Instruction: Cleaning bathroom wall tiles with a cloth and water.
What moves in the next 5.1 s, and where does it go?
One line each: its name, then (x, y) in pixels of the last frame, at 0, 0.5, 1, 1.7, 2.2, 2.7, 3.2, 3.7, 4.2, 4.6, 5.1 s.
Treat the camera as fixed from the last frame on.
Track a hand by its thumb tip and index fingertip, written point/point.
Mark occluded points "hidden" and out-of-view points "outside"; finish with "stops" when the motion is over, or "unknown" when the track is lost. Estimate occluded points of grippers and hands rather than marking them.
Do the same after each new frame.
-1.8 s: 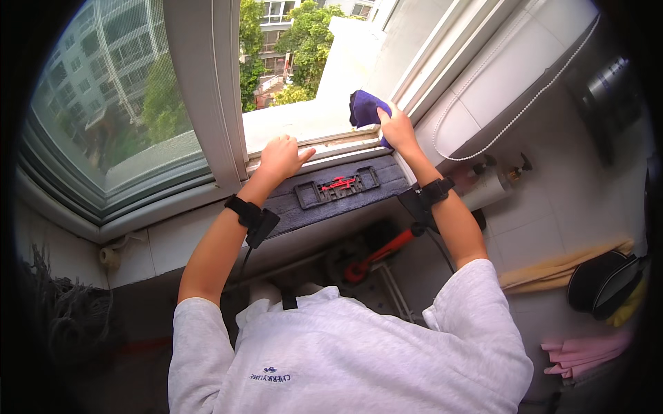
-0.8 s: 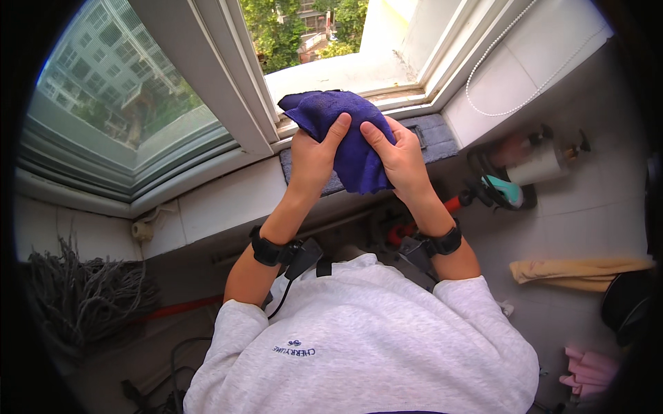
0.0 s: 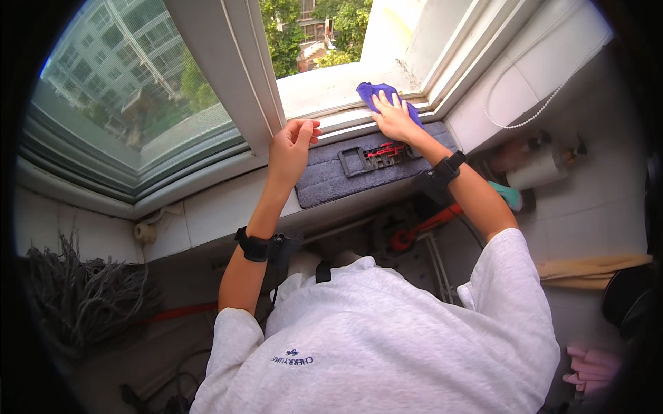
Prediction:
purple cleaning cloth: (383, 99) (360, 104) (319, 116) (289, 154) (222, 203) (207, 218) (341, 114) (304, 114) (376, 100) (347, 106) (342, 110)
left hand: (307, 119)/(316, 121) (301, 116)/(311, 117) (309, 127)/(311, 120) (248, 200)/(249, 194) (169, 237)/(163, 229) (185, 229)/(183, 221) (267, 180)/(271, 171) (323, 144)/(324, 128) (336, 141)/(311, 110) (338, 138)/(308, 116) (344, 140)/(306, 91)
right hand: (370, 112)/(372, 93) (360, 122)/(356, 102) (329, 137)/(318, 125) (302, 155)/(290, 138) (234, 225)/(217, 203) (236, 237)/(203, 237) (371, 111)/(352, 85) (299, 147)/(291, 127) (372, 120)/(370, 103) (352, 125)/(344, 108) (347, 112)/(340, 101)

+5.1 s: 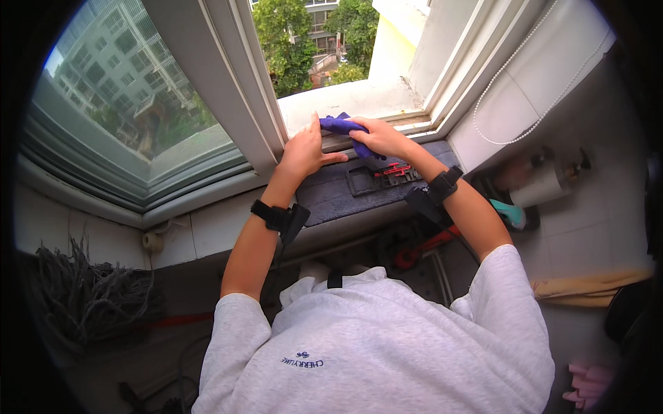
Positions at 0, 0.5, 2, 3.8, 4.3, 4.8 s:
purple cleaning cloth: (346, 129) (325, 123) (404, 207) (436, 194) (313, 236) (341, 226)
left hand: (348, 160)/(311, 110) (336, 158)/(310, 110) (336, 211)/(341, 183) (333, 202)/(334, 178) (217, 225)/(205, 208) (221, 218)/(211, 202)
right hand: (351, 131)/(344, 121) (319, 146)/(308, 128) (392, 204)/(411, 203) (452, 184)/(442, 173) (315, 219)/(303, 214) (361, 206)/(342, 206)

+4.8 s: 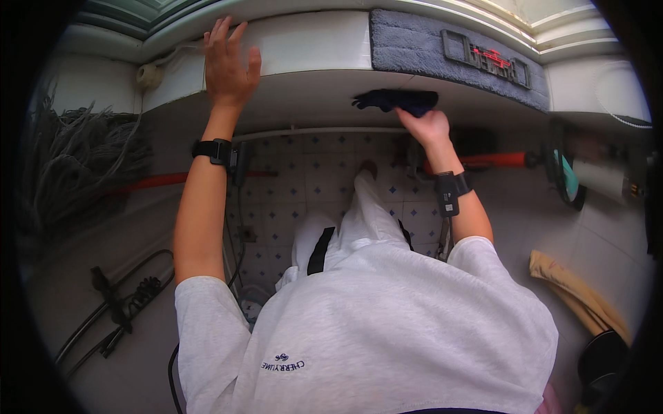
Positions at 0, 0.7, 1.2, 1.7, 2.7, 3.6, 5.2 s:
purple cleaning cloth: (397, 100) (245, 95) (348, 82) (257, 90) (347, 101) (358, 113) (441, 100)
left hand: (255, 43)/(247, 20) (188, 107)/(190, 78) (192, 106)/(192, 74) (187, 100)/(190, 70) (279, 76)/(302, 83) (298, 88)/(315, 96) (269, 94)/(294, 94)
right hand: (429, 87)/(405, 79) (257, 81)/(237, 79) (380, 79)/(359, 65) (276, 80)/(259, 68) (330, 102)/(346, 86) (351, 101)/(352, 93) (461, 90)/(450, 81)

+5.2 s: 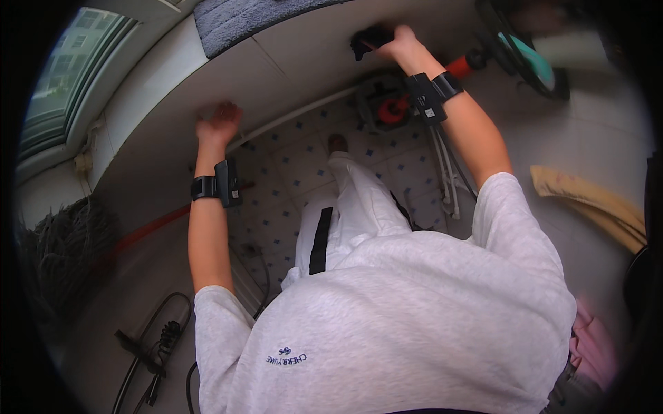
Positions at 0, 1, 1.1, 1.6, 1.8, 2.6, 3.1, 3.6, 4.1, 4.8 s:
purple cleaning cloth: (372, 39) (331, 147) (338, 144) (347, 86) (335, 81) (338, 84) stops
left hand: (199, 107)/(224, 97) (298, 156)/(305, 148) (314, 150)/(316, 142) (346, 123)/(343, 118) (349, 135)/(349, 130) (335, 121)/(340, 115) (327, 124)/(333, 117) (326, 120)/(333, 112) (326, 123)/(334, 115) (319, 128)/(331, 121)
right hand: (388, 20)/(373, 16) (337, 131)/(336, 135) (340, 128)/(339, 133) (345, 86)/(347, 78) (339, 86)/(343, 79) (343, 84)/(342, 77) (338, 90)/(337, 80) (339, 90)/(343, 83) (337, 81)/(342, 80) (342, 87)/(343, 78)

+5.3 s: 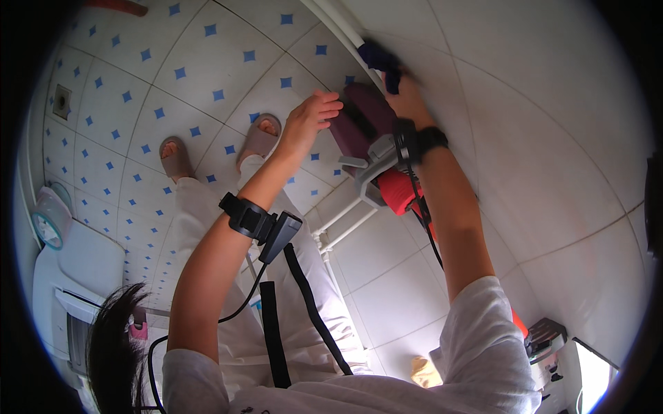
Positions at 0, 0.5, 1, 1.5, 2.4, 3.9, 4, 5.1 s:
purple cleaning cloth: (381, 61) (390, 70) (429, 86) (364, 162) (394, 51) (473, 64) (482, 114) hidden
left hand: (318, 84)/(335, 94) (324, 97)/(338, 99) (332, 85)/(376, 112) (340, 136)/(355, 116) (334, 167)/(330, 154) (368, 208)/(369, 193) (374, 206)/(375, 193) (355, 57)/(365, 51)
right hand: (385, 74)/(394, 66) (385, 84)/(393, 83) (451, 141)/(446, 103) (407, 185)/(382, 155) (408, 60)/(397, 48) (493, 117)/(485, 86) (489, 147)/(481, 123) unknown

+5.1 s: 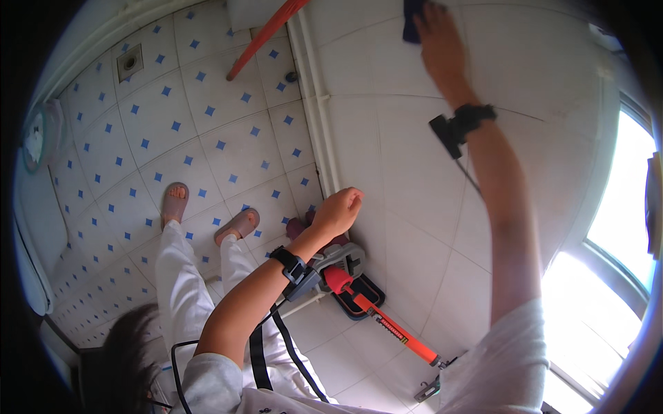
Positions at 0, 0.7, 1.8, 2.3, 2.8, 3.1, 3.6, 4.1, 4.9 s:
purple cleaning cloth: (414, 20) (385, 46) (462, 188) (434, 217) (422, 209) (342, 261) hidden hidden hidden
left hand: (365, 200)/(365, 198) (345, 194)/(346, 191) (413, 214)/(411, 210) (401, 239)/(398, 236) (406, 269)/(401, 264) (308, 281)/(307, 272) unknown
right hand: (427, 48)/(421, 26) (398, 58)/(394, 45) (477, 196)/(468, 185) (446, 221)/(442, 211) (445, 218)/(424, 207) (352, 272)/(333, 251) unknown

